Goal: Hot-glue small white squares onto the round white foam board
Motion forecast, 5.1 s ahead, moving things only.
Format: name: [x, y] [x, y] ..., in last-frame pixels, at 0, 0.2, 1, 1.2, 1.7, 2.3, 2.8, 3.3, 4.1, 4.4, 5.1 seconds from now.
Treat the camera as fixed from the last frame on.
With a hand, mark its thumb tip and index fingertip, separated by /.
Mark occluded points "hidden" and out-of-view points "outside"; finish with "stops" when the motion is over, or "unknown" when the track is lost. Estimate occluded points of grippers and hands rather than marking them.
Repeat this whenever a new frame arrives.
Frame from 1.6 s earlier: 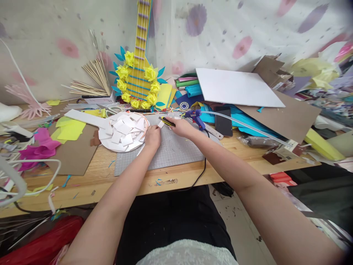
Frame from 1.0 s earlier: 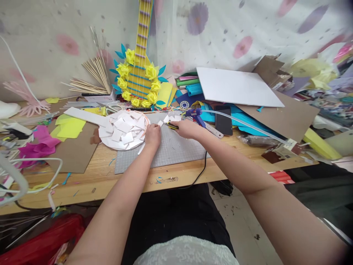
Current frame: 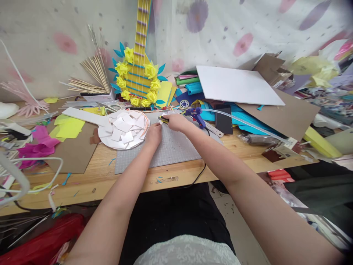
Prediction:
yellow and black utility knife: [167, 119] [169, 123] [169, 105] [162, 106] [168, 101] [171, 103] [166, 123] [171, 129] [163, 128] [168, 133] [168, 114]
white foam strip: hidden hidden [167, 121] [165, 121] [169, 125] [163, 124] [161, 126] [162, 127] [157, 129] [159, 128] hidden
left hand: [159, 128]/[163, 126] [159, 128]/[163, 127] [162, 126]/[167, 122] [161, 126]/[165, 121] [164, 131]/[170, 128] [158, 132]/[160, 130] [159, 130]/[160, 131] [159, 129]/[159, 131] [157, 133]/[157, 134] [157, 132]/[158, 135] [157, 130]/[159, 124]
right hand: [169, 124]/[164, 119] [172, 126]/[166, 121] [171, 119]/[171, 98] [170, 115]/[161, 99] [174, 113]/[170, 95] [170, 111]/[172, 98] [169, 126]/[164, 121] [174, 131]/[169, 126] [165, 130]/[161, 126] [172, 135]/[166, 130] [172, 124]/[171, 108]

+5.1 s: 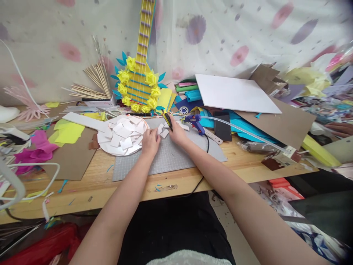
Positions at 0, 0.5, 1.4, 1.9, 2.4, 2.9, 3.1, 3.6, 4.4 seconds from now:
yellow and black utility knife: [168, 121] [173, 124] [168, 125] [177, 127] [177, 127] [177, 127] hidden hidden hidden
blue hot glue gun: [194, 121] [194, 121] [194, 121] [194, 121] [196, 118] [194, 109] [176, 115] [168, 125] [167, 128]
round white foam board with long neck: [124, 135] [124, 135] [124, 135] [125, 136] [138, 132] [145, 128] stops
small white foam square: [158, 132] [157, 129] [153, 129] [97, 126] [120, 128] [130, 124] [121, 123] [138, 128] [145, 133]
left hand: [157, 136]/[159, 130] [158, 133]/[158, 127] [154, 133]/[154, 126] [102, 128]/[97, 122] [122, 131]/[119, 126] [132, 127]/[131, 121] [124, 126]/[121, 120] [136, 127]/[137, 126] [144, 132]/[145, 130]
right hand: [172, 130]/[171, 115] [173, 129]/[169, 121] [172, 130]/[165, 123] [195, 133]/[201, 136] [192, 123]/[196, 125] [189, 114]/[192, 114] [172, 121]/[175, 123] [166, 129]/[169, 136] [165, 132]/[170, 139]

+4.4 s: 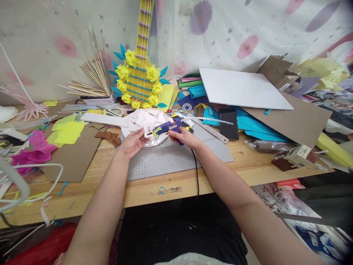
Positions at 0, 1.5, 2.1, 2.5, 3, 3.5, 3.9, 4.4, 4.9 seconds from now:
blue hot glue gun: [170, 127] [180, 119] [180, 121] [180, 121] [179, 121] [179, 121] [187, 116] [198, 116] [196, 112]
small white foam square: [147, 132] [118, 127] [132, 133] [134, 134] [133, 134] stops
left hand: [145, 131]/[146, 129] [116, 125]/[115, 121] [128, 133]/[133, 132] [127, 136]/[135, 137] [127, 138]/[134, 135] [133, 136]/[132, 136] [134, 134]/[135, 134] [176, 132]/[176, 129] [160, 125]/[161, 124]
right hand: [167, 131]/[173, 139] [176, 124]/[177, 131] [175, 125]/[178, 129] [174, 125]/[177, 130] [174, 126]/[177, 130] [174, 126]/[177, 131] [181, 118]/[184, 123] [192, 111]/[194, 117] [190, 113]/[190, 118]

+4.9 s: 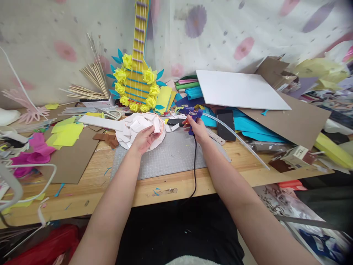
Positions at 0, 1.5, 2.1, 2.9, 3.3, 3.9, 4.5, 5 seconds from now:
blue hot glue gun: [191, 113] [181, 119] [179, 124] [181, 122] [179, 124] [178, 124] [185, 117] [185, 118]
small white foam square: [157, 127] [155, 129] [155, 128] [156, 129] [155, 129] [155, 128] [151, 125] [119, 124]
left hand: [156, 126]/[157, 126] [153, 128]/[156, 126] [152, 127]/[155, 124] [153, 128]/[156, 126] [152, 128]/[155, 124] [152, 127]/[155, 124] [147, 125]/[148, 122] [117, 126]/[117, 123]
right hand: [185, 114]/[186, 120] [176, 124]/[183, 131] [176, 130]/[179, 137] [176, 128]/[185, 134] [175, 131]/[177, 135] [174, 130]/[181, 133] [180, 121]/[179, 128] [180, 120]/[181, 125]

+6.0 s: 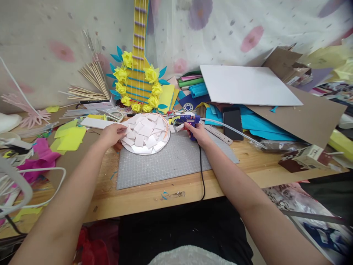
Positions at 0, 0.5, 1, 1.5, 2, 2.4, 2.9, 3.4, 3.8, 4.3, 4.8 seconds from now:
blue hot glue gun: [188, 119] [188, 120] [186, 121] [192, 135] [186, 125] [195, 119] [209, 112] [198, 115] [182, 125] stops
small white foam square: hidden hidden hidden hidden hidden hidden [182, 126] [159, 121] [154, 128] stops
left hand: [126, 135]/[127, 131] [127, 130]/[123, 131] [129, 122]/[126, 121] [212, 123]/[211, 125] [207, 119]/[210, 116] [195, 93]/[200, 88] [182, 131]/[180, 126] [161, 116]/[160, 119] [155, 124]/[156, 128] stops
right hand: [183, 122]/[184, 128] [184, 122]/[184, 127] [181, 125]/[182, 130] [179, 132]/[182, 134] [180, 131]/[180, 134] [190, 122]/[191, 127] [202, 112]/[203, 116] [193, 115]/[191, 121] [176, 129]/[180, 138] [174, 131]/[179, 139] [175, 130]/[182, 138]

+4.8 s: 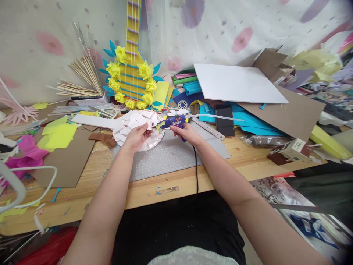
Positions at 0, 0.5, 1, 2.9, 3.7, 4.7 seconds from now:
small white foam square: [150, 126] [152, 128] [151, 128] [118, 127] [126, 115] hidden
left hand: [151, 121]/[150, 125] [154, 124]/[152, 129] [153, 123]/[151, 129] [117, 130]/[114, 126] [123, 118]/[127, 119] unknown
right hand: [169, 126]/[176, 134] [170, 123]/[177, 131] [168, 126]/[176, 134] [175, 119]/[179, 126] [174, 120]/[178, 127] [173, 120]/[177, 128]

